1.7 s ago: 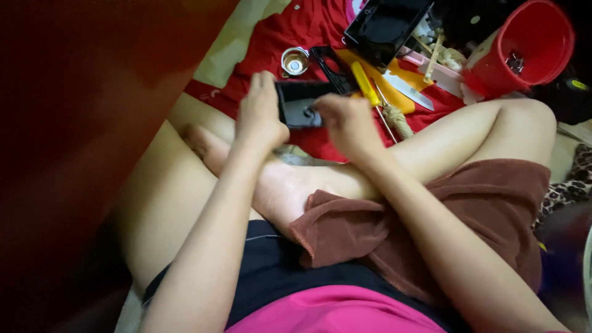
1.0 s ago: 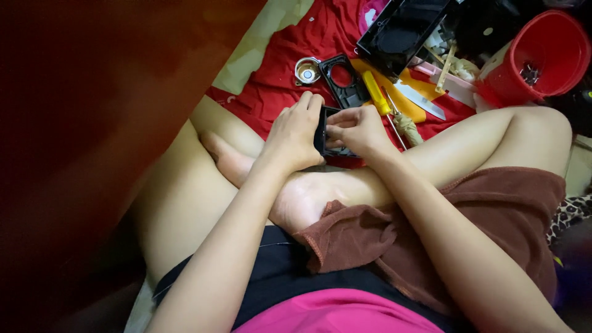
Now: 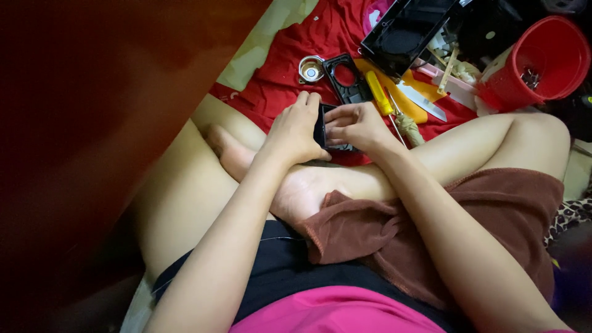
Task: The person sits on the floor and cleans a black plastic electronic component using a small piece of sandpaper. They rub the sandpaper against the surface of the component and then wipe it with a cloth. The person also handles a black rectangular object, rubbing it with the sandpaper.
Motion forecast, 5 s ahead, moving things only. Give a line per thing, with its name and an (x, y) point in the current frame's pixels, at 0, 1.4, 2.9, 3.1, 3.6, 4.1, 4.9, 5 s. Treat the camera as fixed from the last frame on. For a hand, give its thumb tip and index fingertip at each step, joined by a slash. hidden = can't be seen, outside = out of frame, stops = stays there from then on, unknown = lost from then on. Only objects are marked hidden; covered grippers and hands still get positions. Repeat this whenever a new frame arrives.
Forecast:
black wedge-shaped plastic housing: (332, 129) (337, 132) (344, 134) (331, 136) (330, 134) (336, 128) (338, 138) (338, 139)
left hand: (322, 158)/(318, 107) (319, 164)/(317, 107) (313, 143)/(335, 104) (326, 156)/(341, 103) (328, 153)/(338, 104) (325, 156)/(332, 109) (330, 160)/(340, 112) (327, 158)/(336, 108)
right hand: (326, 134)/(323, 118) (348, 109)/(345, 94) (317, 136)/(318, 119) (327, 126)/(324, 109) (326, 136)/(322, 122) (327, 148)/(315, 133) (328, 148)/(322, 139) (334, 145)/(322, 131)

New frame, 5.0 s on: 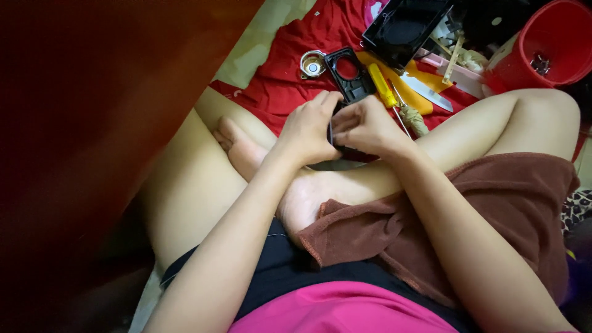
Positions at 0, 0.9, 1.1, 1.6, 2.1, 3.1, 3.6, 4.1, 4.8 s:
black wedge-shaped plastic housing: (344, 134) (346, 140) (345, 138) (340, 132) (333, 125) (332, 122) (332, 121) (332, 122) (338, 119)
small piece of sandpaper: hidden hidden hidden (372, 74) (338, 99) (348, 109) (351, 113) (353, 121) (376, 110)
left hand: (333, 154)/(341, 102) (337, 156)/(343, 89) (342, 160)/(342, 97) (343, 122)/(315, 117) (317, 108)/(306, 109) (317, 106)/(299, 101) (317, 106)/(301, 99) (318, 108)/(302, 101) (322, 109)/(300, 77)
right hand: (340, 140)/(328, 126) (336, 136)/(331, 131) (346, 141)/(331, 134) (377, 85)/(378, 73) (337, 99)/(342, 88) (347, 101)/(349, 100) (351, 107)/(349, 105) (357, 117)/(353, 112) (373, 110)/(374, 105)

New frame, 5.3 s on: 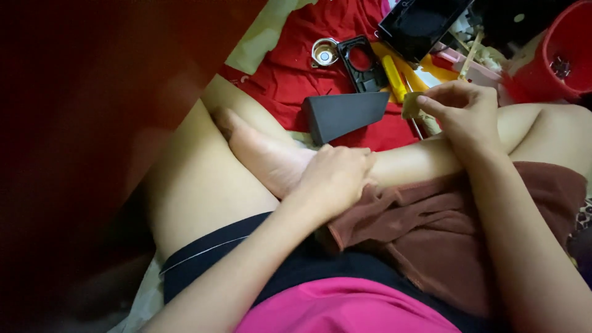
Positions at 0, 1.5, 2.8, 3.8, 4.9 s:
small piece of sandpaper: (412, 105) (368, 118) (376, 110) (377, 113) (369, 126)
left hand: (370, 178)/(367, 165) (379, 194)/(374, 173) (315, 124)/(315, 95) (314, 114)/(312, 97) (313, 116)/(313, 99)
right hand: (423, 101)/(425, 98) (373, 113)/(375, 105) (375, 108)/(377, 99) (379, 108)/(382, 101) (372, 122)/(371, 117)

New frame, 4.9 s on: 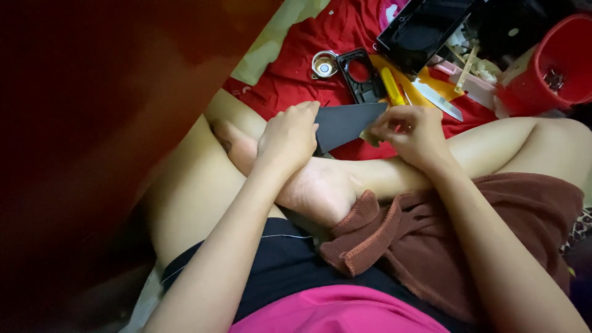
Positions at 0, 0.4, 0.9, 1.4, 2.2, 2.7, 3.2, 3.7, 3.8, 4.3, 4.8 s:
black wedge-shaped plastic housing: (343, 124) (343, 125) (343, 124) (343, 124) (343, 124) (344, 125) (339, 129) (337, 135) (334, 134) (329, 135) (329, 136)
small piece of sandpaper: (370, 136) (378, 130) (376, 126) (376, 132) (376, 133) (380, 128) (371, 138) (359, 118) (351, 130) (341, 132) (346, 127)
left hand: (315, 126)/(315, 109) (314, 126)/(314, 109) (315, 127)/(314, 108) (316, 127)/(315, 108) (314, 128)/(313, 109) (315, 127)/(315, 109) (310, 127)/(315, 112) (296, 131)/(306, 122) (297, 132)/(303, 121) (300, 141)/(295, 114) (299, 143)/(294, 115)
right hand: (373, 132)/(371, 127) (382, 126)/(381, 121) (377, 124)/(376, 117) (377, 128)/(374, 125) (380, 128)/(377, 122) (382, 127)/(380, 121) (377, 134)/(376, 129) (361, 113)/(366, 109) (357, 121)/(356, 120) (343, 128)/(345, 124) (347, 122)/(350, 119)

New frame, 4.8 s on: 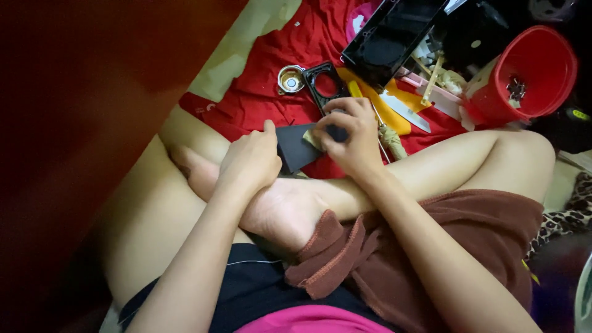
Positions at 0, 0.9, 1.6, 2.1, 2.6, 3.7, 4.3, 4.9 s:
black wedge-shaped plastic housing: (300, 146) (301, 144) (298, 146) (301, 146) (299, 147) (304, 145) (299, 148) (311, 138)
small piece of sandpaper: (314, 139) (321, 138) (305, 144) (319, 135) (311, 144) (324, 131) (304, 138) hidden
right hand: (314, 134)/(318, 131) (324, 135)/(327, 134) (304, 135)/(308, 137) (317, 128)/(321, 126) (307, 138)/(311, 137) (322, 122)/(326, 124) (301, 128)/(307, 131) (285, 122)/(291, 126)

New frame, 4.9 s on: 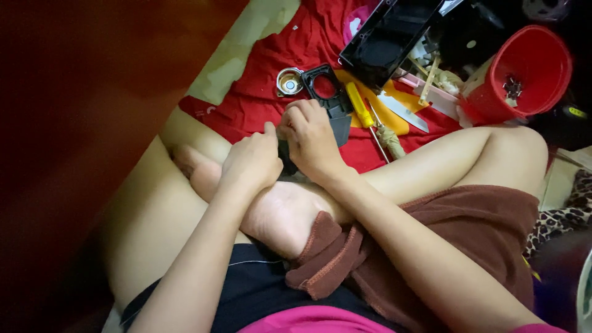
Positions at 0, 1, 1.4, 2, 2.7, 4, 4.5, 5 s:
right hand: (279, 124)/(284, 127) (281, 133)/(284, 138) (281, 135)/(283, 140) (288, 134)/(287, 138) (283, 139)/(285, 141) (306, 131)/(300, 131) (291, 134)/(286, 142) (297, 129)/(298, 133)

